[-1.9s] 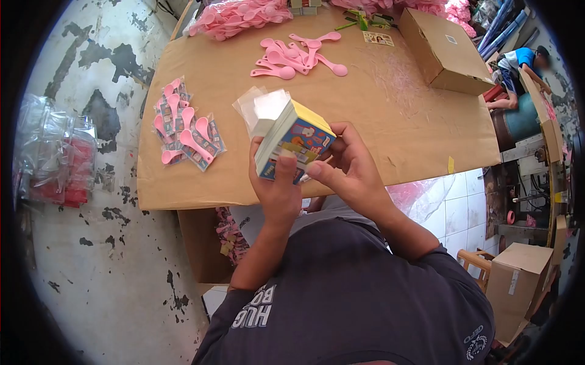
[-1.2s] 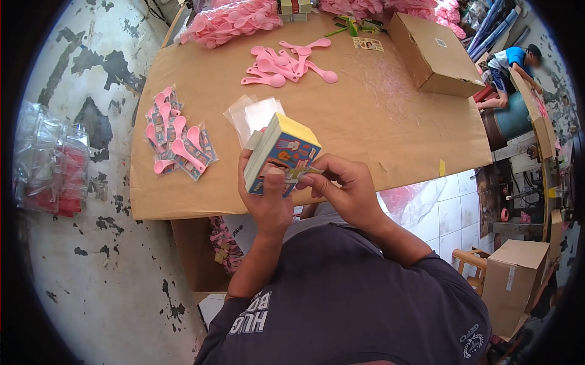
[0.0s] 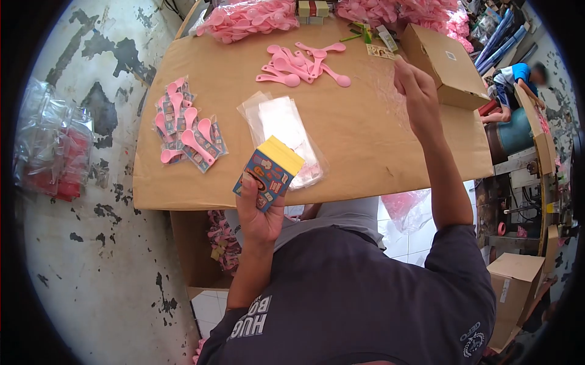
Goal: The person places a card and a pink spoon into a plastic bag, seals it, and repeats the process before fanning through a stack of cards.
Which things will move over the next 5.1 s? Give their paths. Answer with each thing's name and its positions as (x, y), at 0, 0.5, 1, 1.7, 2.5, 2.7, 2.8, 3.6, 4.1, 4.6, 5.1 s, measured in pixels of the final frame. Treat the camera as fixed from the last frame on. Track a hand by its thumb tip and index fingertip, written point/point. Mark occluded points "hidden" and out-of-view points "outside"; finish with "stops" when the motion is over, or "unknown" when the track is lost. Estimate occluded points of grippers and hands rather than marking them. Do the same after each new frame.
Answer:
stack of blue picture cards: (269, 172) (292, 163) (304, 178) (308, 179) (354, 140) (356, 143) stops
left hand: (243, 175)/(256, 156) (271, 161)/(285, 145) (318, 183)/(287, 154) (322, 194)/(285, 155) (352, 169)/(329, 126) (362, 166)/(334, 125) (362, 163)/(333, 125) (352, 157)/(334, 124) (352, 159)/(334, 124) (355, 158)/(335, 127) (341, 154)/(339, 127)
right hand: (398, 59)/(394, 82) (381, 144)/(369, 127) (327, 194)/(317, 137) (326, 192)/(313, 163) (363, 144)/(361, 127) (361, 152)/(357, 133) (360, 156)/(356, 134) (360, 152)/(381, 110) (363, 153)/(379, 115) (360, 155)/(383, 118) (363, 155)/(374, 122)

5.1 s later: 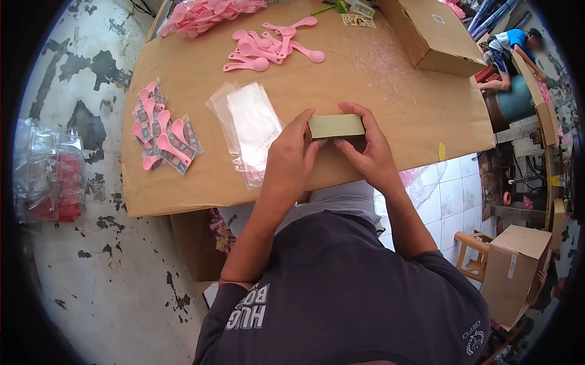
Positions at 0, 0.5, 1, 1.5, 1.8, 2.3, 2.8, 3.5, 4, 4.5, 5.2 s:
stack of blue picture cards: (336, 127) (336, 124) (334, 124) (330, 127) (329, 102) (332, 93) stops
left hand: (316, 138)/(311, 109) (318, 136)/(312, 112) (312, 137)/(311, 111) (313, 137)/(312, 111) (299, 123)/(280, 90) (230, 172)/(225, 154) (194, 190)/(208, 151) (346, 250)/(334, 230) (363, 255)/(318, 243) (366, 275)/(356, 254) (225, 139)/(220, 148)
right hand: (341, 137)/(351, 98) (344, 142)/(367, 105) (347, 138)/(374, 97) (338, 138)/(332, 111) (331, 98)/(331, 89) (334, 84)/(344, 79) (247, 275)/(223, 217) (310, 222)/(273, 183) (307, 240)/(285, 220) (340, 268)/(309, 250) (352, 88)/(366, 73)

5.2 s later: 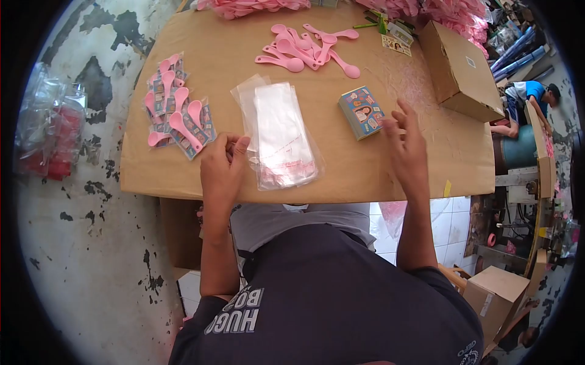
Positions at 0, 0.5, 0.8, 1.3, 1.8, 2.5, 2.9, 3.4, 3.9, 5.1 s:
stack of blue picture cards: (363, 112) (351, 113) stops
blue picture card: (365, 109) (352, 111) (351, 112) (381, 94) (282, 133) (299, 143) (294, 151) (303, 152) (295, 139) (281, 156)
clear plastic bag: (265, 128) (263, 125) (242, 122) (236, 129) (223, 143) (244, 140) (251, 142) (251, 133) (296, 148) (293, 165)
left hand: (247, 134)/(238, 142) (260, 128)/(247, 138) (249, 125)/(247, 131) (243, 129)/(247, 128) (215, 130)/(220, 129) (244, 125)/(248, 114) (260, 126)/(265, 115) (271, 130)/(275, 120) (288, 134)/(291, 126) (272, 132)/(280, 98)
right hand: (387, 114)/(400, 102) (343, 123)/(376, 100) (352, 112)/(368, 113) (387, 99)/(380, 102) (292, 131)/(297, 132) (303, 135)/(305, 144) (298, 146)/(299, 147) (311, 154)/(312, 152) (312, 141)/(313, 141) (297, 151)/(316, 152)

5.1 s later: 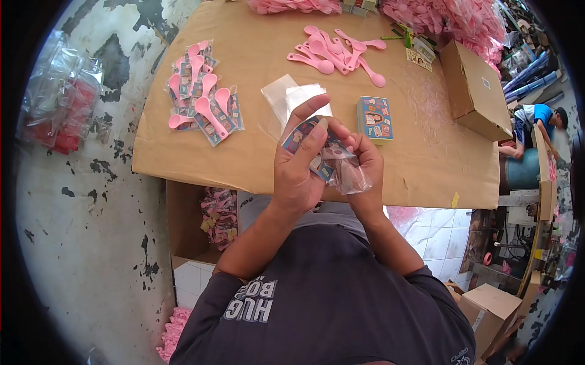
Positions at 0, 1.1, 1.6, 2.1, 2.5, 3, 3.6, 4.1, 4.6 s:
blue picture card: (314, 151) (260, 155) (269, 157) (266, 163) (256, 149) (294, 136) (289, 150) (314, 162) (314, 172)
clear plastic bag: (327, 160) (266, 159) (274, 164) (272, 170) (262, 153) (304, 146) (293, 158) (327, 182) (314, 173)
pink plastic spoon: (352, 41) (352, 41) (357, 43) (371, 27) (366, 139) (313, 149) (285, 139) (317, 152) hidden
left hand: (316, 125)/(323, 95) (249, 125)/(267, 120) (261, 132)/(278, 129) (255, 138)/(275, 132) (231, 127)/(249, 114) (261, 114)/(282, 100) (283, 122)/(302, 113) (295, 126)/(318, 117) (322, 148)/(323, 125)
right hand: (329, 148)/(346, 151) (365, 27)/(365, 24) (349, 32)/(347, 20) (375, 22)/(377, 12) (399, 139)/(402, 138) (350, 169)/(351, 158) (329, 193)/(327, 179) (333, 168)/(318, 155) (345, 148)/(361, 121)

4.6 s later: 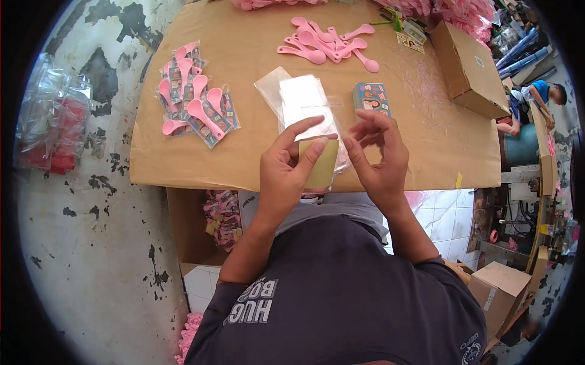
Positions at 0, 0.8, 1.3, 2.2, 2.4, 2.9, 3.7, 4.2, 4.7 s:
blue picture card: (317, 164) (325, 175) (312, 166) (337, 169) (329, 169) (235, 113) (223, 103) (214, 96) (214, 96)
clear plastic bag: (317, 166) (326, 173) (312, 166) (337, 169) (329, 169) (236, 109) (223, 103) (214, 96) (214, 96)
pink plastic spoon: hidden hidden hidden hidden hidden (233, 109) (221, 95) (211, 90) (211, 90)
blue picture card: (373, 99) (373, 99) (373, 99) (373, 99) (373, 99) (373, 99) (373, 99) (390, 96) (355, 106)
clear plastic bag: hidden hidden hidden hidden hidden hidden (286, 110) (286, 110) (289, 125)
left hand: (323, 139)/(321, 116) (338, 165)/(328, 120) (313, 143)/(313, 137) (314, 165)/(319, 161) (312, 163)/(310, 154) (231, 124)/(224, 114) (226, 121)/(232, 101) (252, 108)/(244, 106) (291, 114)/(280, 119)
right hand: (346, 137)/(360, 108) (358, 116)/(362, 107) (357, 142)/(351, 133) (362, 147)/(355, 152) (346, 153)/(345, 145) (343, 130)/(347, 110) (386, 102)/(398, 94) (378, 97)/(388, 101) (363, 113)/(360, 111)

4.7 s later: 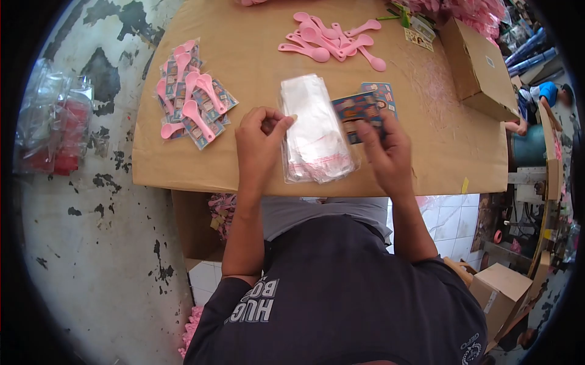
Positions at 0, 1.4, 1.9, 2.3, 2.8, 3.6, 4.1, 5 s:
blue picture card: (358, 111) (322, 140) (330, 143) (315, 137) (317, 159) (283, 145) (244, 149) (237, 153)
clear plastic bag: (291, 128) (281, 136) (296, 142) (310, 149) (318, 163) (287, 151) (250, 152) (243, 154)
pink plastic spoon: (359, 43) (359, 43) (359, 43) (359, 43) (359, 43) (359, 43) (358, 44) (380, 117)
left hand: (292, 116)/(281, 121) (284, 118)/(285, 109) (312, 130)/(312, 118) (321, 136)/(322, 118) (283, 130)/(265, 91) (286, 120)/(297, 108) (233, 127)/(244, 117) (218, 136)/(224, 122)
right hand: (367, 119)/(364, 115) (330, 144)/(327, 141) (347, 139)/(346, 137) (334, 132)/(331, 127) (324, 156)/(334, 158) (323, 162)/(335, 141) (358, 44)/(358, 39) (388, 132)/(392, 95)

